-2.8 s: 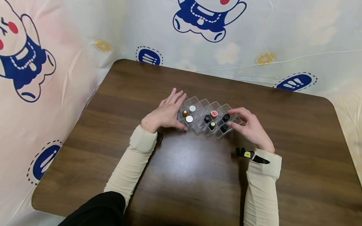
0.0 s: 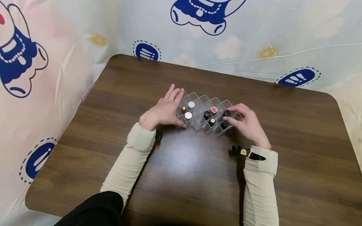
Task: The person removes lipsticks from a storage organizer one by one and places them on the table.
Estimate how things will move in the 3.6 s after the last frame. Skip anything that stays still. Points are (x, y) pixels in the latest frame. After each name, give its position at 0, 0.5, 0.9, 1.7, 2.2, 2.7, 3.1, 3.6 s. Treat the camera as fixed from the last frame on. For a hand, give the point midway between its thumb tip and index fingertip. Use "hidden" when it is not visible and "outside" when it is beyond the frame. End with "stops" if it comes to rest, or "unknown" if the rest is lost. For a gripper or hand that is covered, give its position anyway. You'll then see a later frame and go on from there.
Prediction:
black lipstick tube: (226, 114) (226, 114) (226, 113) (227, 112) (228, 112) (230, 111) (231, 110) (235, 107)
right hand: (220, 115) (220, 115) (221, 114) (224, 111) (224, 109) (226, 108) (227, 107) (232, 104)

